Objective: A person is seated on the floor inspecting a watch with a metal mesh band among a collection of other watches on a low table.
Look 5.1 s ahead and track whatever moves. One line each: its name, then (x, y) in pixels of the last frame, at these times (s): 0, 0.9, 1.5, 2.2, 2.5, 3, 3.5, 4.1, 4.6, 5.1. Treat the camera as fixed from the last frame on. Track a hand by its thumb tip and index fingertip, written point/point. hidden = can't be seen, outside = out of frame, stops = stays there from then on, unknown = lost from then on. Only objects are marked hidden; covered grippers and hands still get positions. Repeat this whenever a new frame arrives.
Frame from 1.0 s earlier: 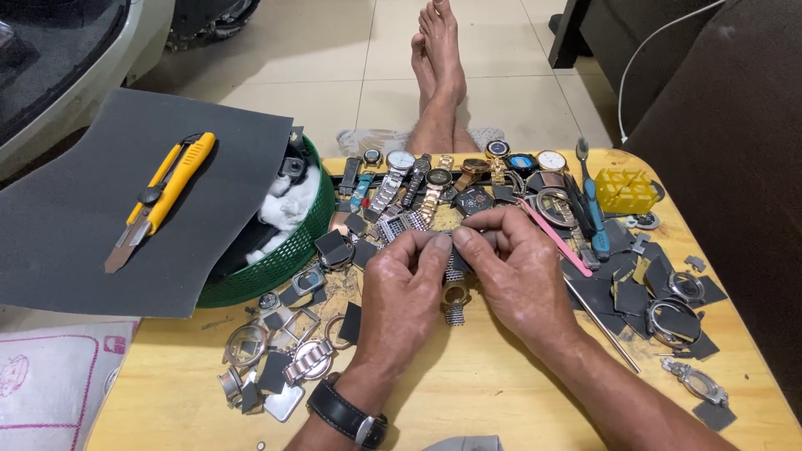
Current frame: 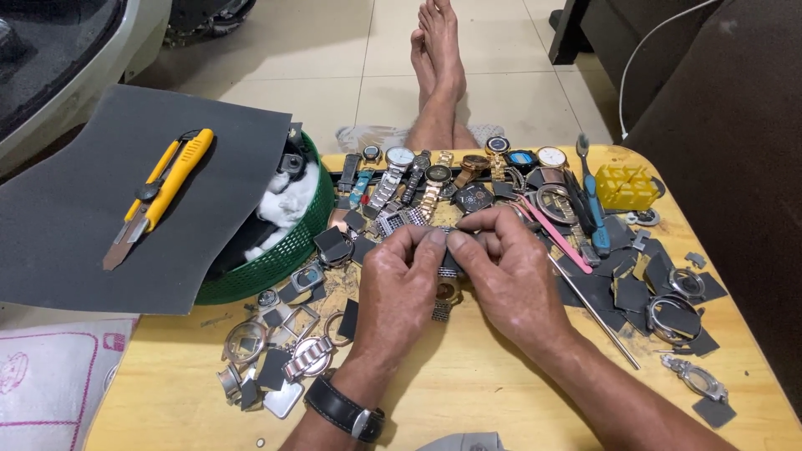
watch with metal mesh band: (446, 288) (445, 291) (447, 289) (449, 275) (447, 268) (464, 254) (460, 260) (449, 268) (457, 268) (456, 260)
small dark sandpaper piece: (452, 256) (450, 255) (462, 248) (461, 247) (461, 247) (481, 233) (470, 241) (460, 251) stops
left hand: (435, 236)/(450, 248) (429, 239)/(446, 251) (438, 244)/(453, 256) (446, 242)/(466, 237) (439, 241)/(438, 214) (462, 266)/(468, 238) (443, 258)/(464, 251) (437, 254)/(442, 222) (450, 270)/(445, 212) (446, 260)/(444, 213)
right hand: (453, 238)/(457, 226) (455, 238)/(455, 230) (466, 227)/(465, 220) (456, 234)/(458, 227) (468, 225)/(471, 220) (485, 212)/(493, 203) (474, 225)/(475, 212) (458, 231)/(466, 219) (465, 234)/(467, 225) (461, 233)/(468, 226)

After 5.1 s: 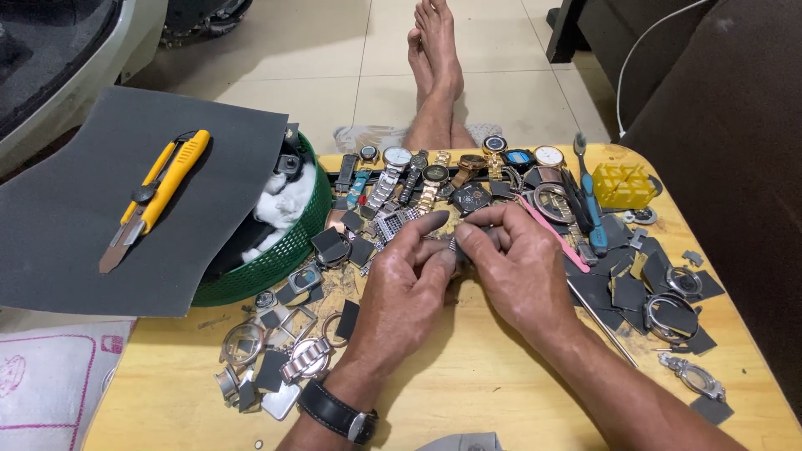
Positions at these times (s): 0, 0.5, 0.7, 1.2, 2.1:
left hand: (443, 260)/(442, 213) (445, 268)/(440, 209) (443, 270)/(432, 204) (438, 273)/(432, 211) (433, 277)/(430, 216)

